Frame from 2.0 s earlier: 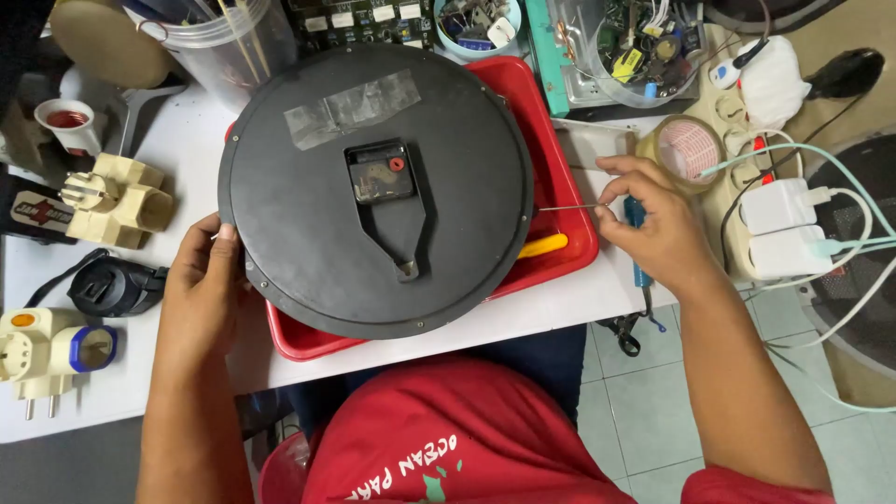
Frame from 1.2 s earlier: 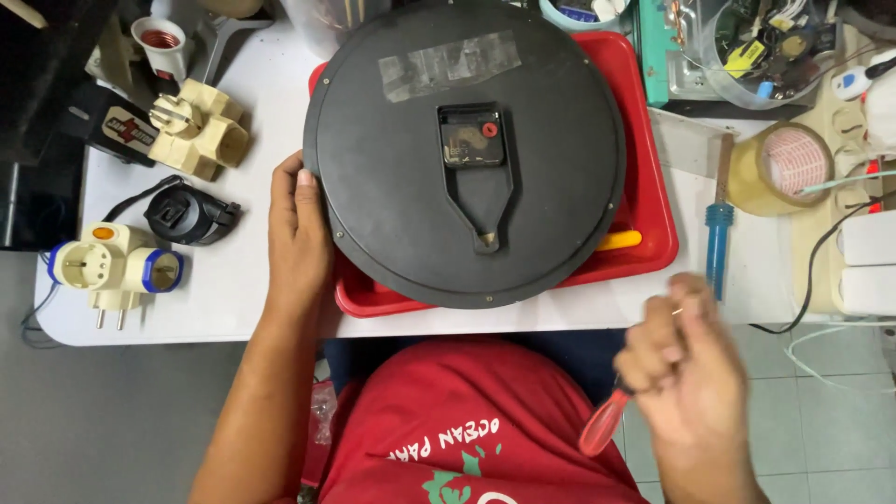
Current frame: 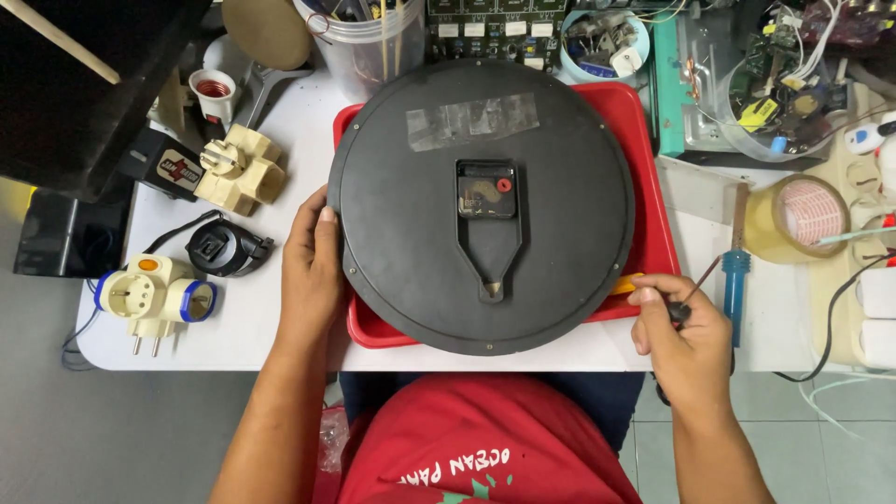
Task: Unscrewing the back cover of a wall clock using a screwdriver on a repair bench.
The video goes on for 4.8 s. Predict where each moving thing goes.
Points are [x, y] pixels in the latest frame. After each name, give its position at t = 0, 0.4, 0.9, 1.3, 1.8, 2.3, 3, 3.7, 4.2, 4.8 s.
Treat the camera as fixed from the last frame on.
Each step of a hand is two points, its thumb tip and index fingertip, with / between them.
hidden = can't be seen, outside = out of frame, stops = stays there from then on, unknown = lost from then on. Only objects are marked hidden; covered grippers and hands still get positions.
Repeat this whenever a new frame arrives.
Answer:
round black wall clock: [482, 206] [492, 198] [515, 188] [518, 187] [517, 193] stops
red and black screwdriver: [679, 309] [682, 302] [707, 293] [705, 289] [689, 282] [681, 282] [700, 287] [728, 330] [618, 319] [590, 329]
left hand: [326, 213]/[337, 186] [342, 207]/[344, 176] [364, 188]/[360, 158] [368, 185]/[358, 155] [367, 201]/[361, 166] [366, 211]/[362, 169] [355, 226]/[315, 179] [528, 347]/[507, 300] stops
right hand: [647, 291]/[633, 282] [651, 285]/[631, 281] [676, 275]/[656, 271] [677, 280]/[661, 269] [676, 291]/[657, 253] [670, 287]/[650, 255] [692, 313]/[707, 287] [761, 340]/[759, 305] [626, 316]/[627, 292] [569, 341]/[580, 311]

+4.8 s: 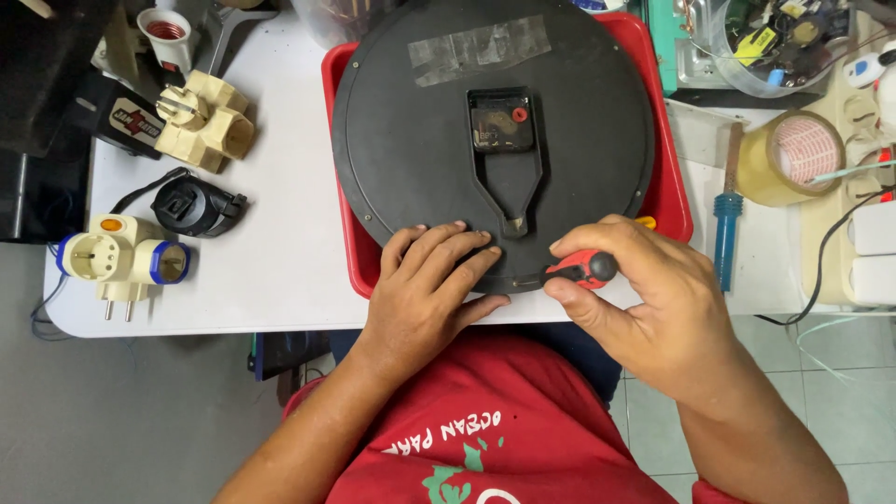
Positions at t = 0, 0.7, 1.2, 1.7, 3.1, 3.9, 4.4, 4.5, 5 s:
left hand: [509, 290]/[491, 254] [499, 282]/[493, 244] [506, 285]/[491, 245] [492, 286]/[492, 244] [501, 282]/[496, 240] stops
right hand: [550, 283]/[561, 253] [565, 270]/[535, 251] [581, 231]/[546, 266] [583, 234]/[552, 266] [580, 231]/[559, 285] [605, 225]/[561, 236] [592, 214]/[552, 285] [591, 205]/[554, 287] [582, 228]/[540, 236]

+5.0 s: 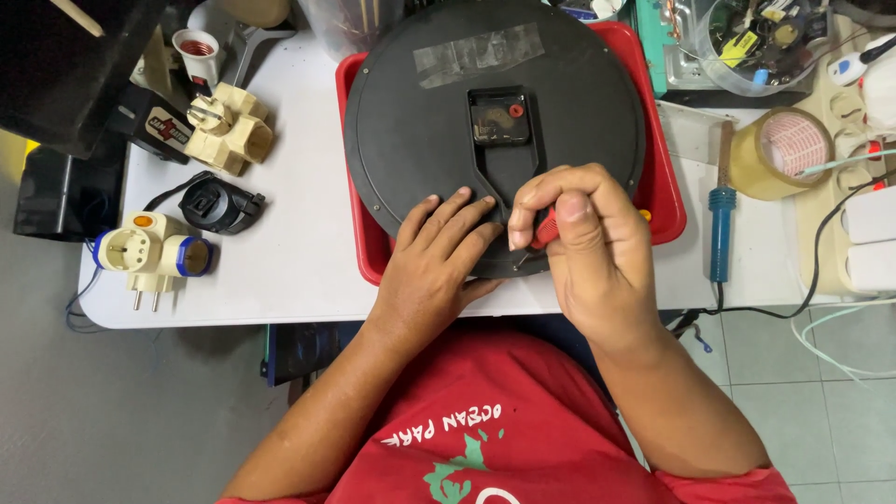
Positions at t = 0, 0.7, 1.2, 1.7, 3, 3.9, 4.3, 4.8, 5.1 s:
right hand: [570, 196]/[534, 209] [561, 184]/[530, 246] [566, 199]/[558, 200] [573, 197]/[543, 203] [554, 208]/[559, 204] [570, 207]/[536, 213] [583, 198]/[540, 209] [551, 214]/[557, 204] [553, 213]/[549, 204]

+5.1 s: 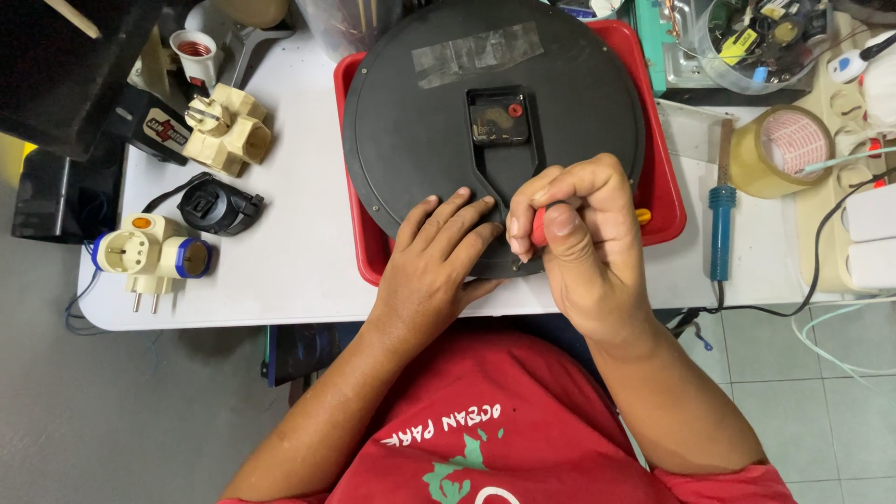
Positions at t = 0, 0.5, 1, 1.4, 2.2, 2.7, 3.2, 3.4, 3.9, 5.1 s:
red and black screwdriver: [545, 227] [551, 228] [536, 236] [550, 231] [545, 243] [548, 240] [546, 241] [545, 237] [548, 250] [548, 247]
right hand: [552, 213]/[548, 204] [583, 198]/[532, 210] [558, 220]/[526, 220] [573, 193]/[531, 225] [537, 193]/[527, 251] [531, 196]/[555, 261] [529, 208]/[541, 272] [522, 215]/[547, 264] [554, 187]/[541, 254] [511, 261]/[562, 300]

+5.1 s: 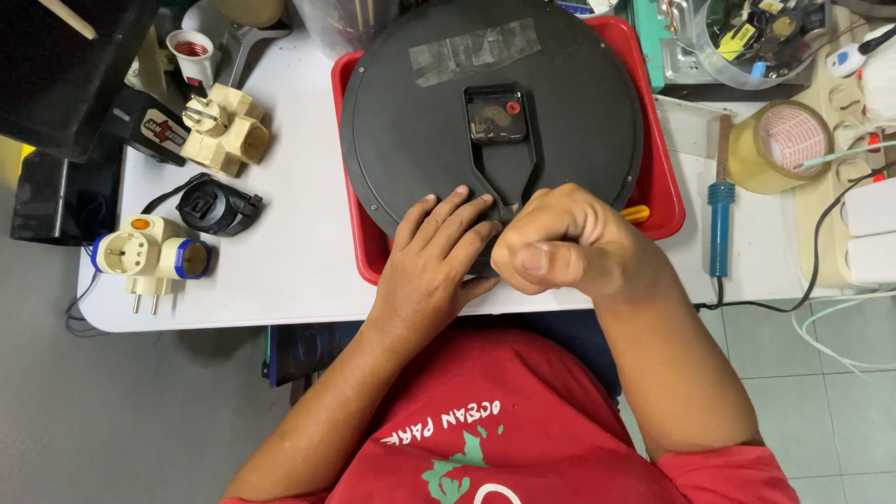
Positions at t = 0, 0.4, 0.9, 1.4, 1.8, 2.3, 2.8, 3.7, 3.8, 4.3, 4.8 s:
red and black screwdriver: [546, 244] [545, 243] [544, 242] [552, 223] [551, 240] [557, 222] [554, 234] [538, 233] [533, 232] [548, 240] [547, 231]
right hand: [509, 257]/[560, 297] [562, 169]/[534, 218] [536, 236]/[548, 293] [562, 173]/[545, 204] [582, 189]/[535, 237] [550, 165]/[540, 238] [589, 194]/[558, 219] [557, 196]/[535, 210] [549, 199]/[523, 211] [551, 171]/[535, 241] [544, 188]/[546, 182]

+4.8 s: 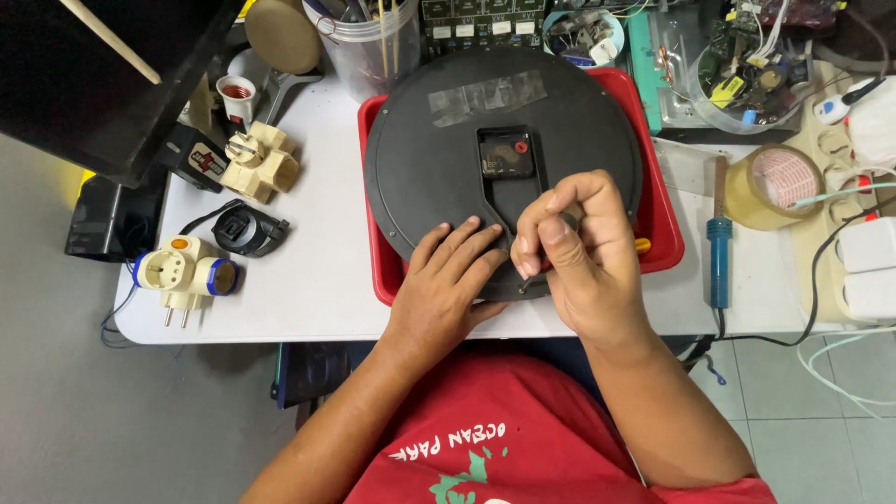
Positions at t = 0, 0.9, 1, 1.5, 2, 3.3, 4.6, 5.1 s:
red and black screwdriver: [552, 258] [554, 258] [552, 259] [554, 256] [548, 260] [567, 264] stops
left hand: [505, 302]/[506, 251] [505, 301]/[505, 252] [505, 300]/[505, 251] [505, 302]/[506, 251] [521, 306]/[510, 267] [528, 295]/[513, 289] [522, 297]/[504, 287] [523, 298]/[503, 286]
right hand: [548, 219]/[551, 214] [561, 242]/[565, 234] [554, 243]/[560, 236] [583, 233]/[538, 236] [580, 248]/[547, 238] [558, 264]/[565, 232] [550, 255]/[545, 220] [565, 269]/[550, 221]

